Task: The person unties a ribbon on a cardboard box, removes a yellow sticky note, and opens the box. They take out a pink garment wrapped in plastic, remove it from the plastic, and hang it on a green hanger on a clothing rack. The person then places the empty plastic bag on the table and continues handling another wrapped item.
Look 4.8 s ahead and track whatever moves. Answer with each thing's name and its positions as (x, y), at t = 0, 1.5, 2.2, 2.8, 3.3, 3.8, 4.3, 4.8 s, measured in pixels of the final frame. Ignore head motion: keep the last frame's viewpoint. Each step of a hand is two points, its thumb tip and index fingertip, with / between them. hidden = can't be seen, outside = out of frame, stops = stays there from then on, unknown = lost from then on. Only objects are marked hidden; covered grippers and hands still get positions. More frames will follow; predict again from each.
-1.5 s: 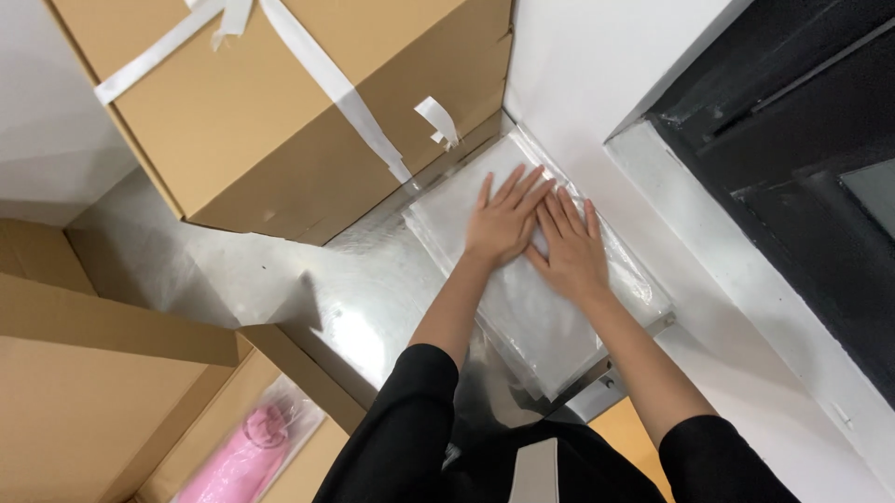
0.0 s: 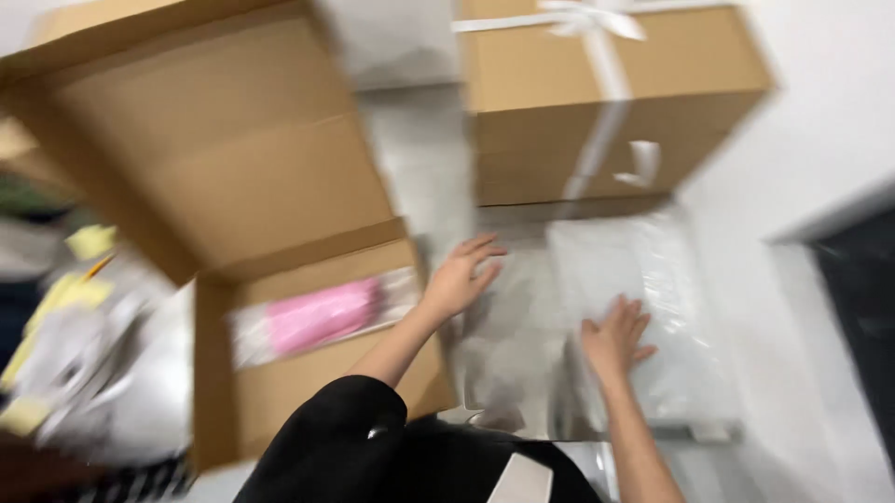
pink bottle: (324, 314) (321, 310) (308, 335) (314, 369) (313, 378) (305, 368) (270, 440) (290, 466)
clear plastic zip bag: (324, 317) (328, 312) (323, 343) (331, 370) (329, 367) (333, 352) (303, 418) (333, 502)
left hand: (496, 271)/(504, 258) (227, 312)/(217, 294) (169, 359)/(192, 329) (189, 393)/(197, 370) (197, 411)/(201, 390) (248, 387)/(234, 370) (124, 475)/(124, 430) outside
right hand: (583, 327)/(616, 296) (384, 286)/(394, 257) (423, 299)/(424, 295) (417, 339)/(417, 314) (426, 328)/(426, 309) (431, 350)/(428, 338) (449, 399)/(440, 394) outside

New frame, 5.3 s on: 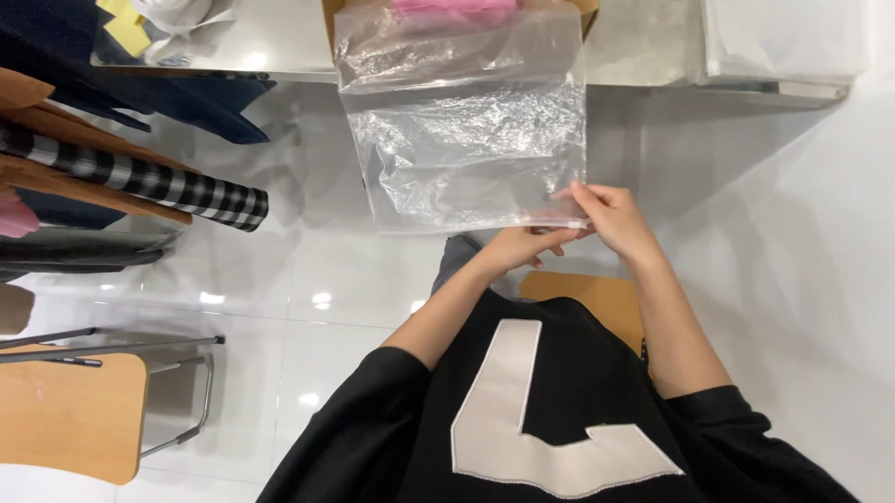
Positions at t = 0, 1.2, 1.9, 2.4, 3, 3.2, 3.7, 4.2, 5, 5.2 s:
pink bottle: (454, 10) (454, 10) (454, 10) (454, 10) (454, 10) (454, 10) outside (446, 21) outside outside
clear plastic zip bag: (464, 119) (481, 109) (475, 100) (481, 93) (513, 2) outside (512, 71) (507, 110) outside outside
left hand: (578, 234)/(570, 224) (421, 218)/(421, 230) (510, 188)/(488, 161) (437, 148)/(430, 134) outside outside outside outside outside outside
right hand: (569, 181)/(562, 193) (609, 175)/(615, 193) (604, 130)/(607, 153) (670, 99)/(661, 135) (489, 97)/(442, 53) (477, 111)/(463, 103) (413, 4)/(421, 3) (450, 3)/outside outside outside

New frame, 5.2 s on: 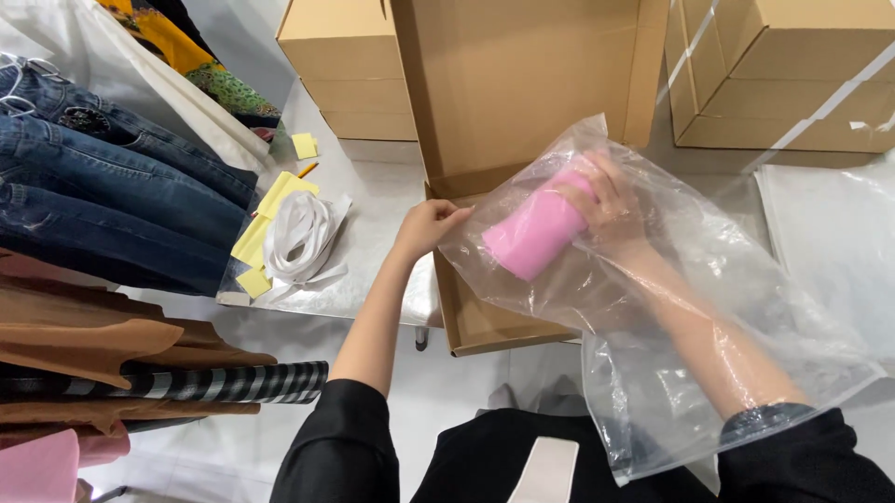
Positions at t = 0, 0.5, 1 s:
pink bottle: (540, 226) (527, 243) (504, 253)
left hand: (473, 208)/(463, 213) (500, 188)/(507, 203) (470, 218)/(471, 223)
right hand: (558, 195)/(556, 184) (542, 203)/(544, 199) (517, 223)/(504, 213)

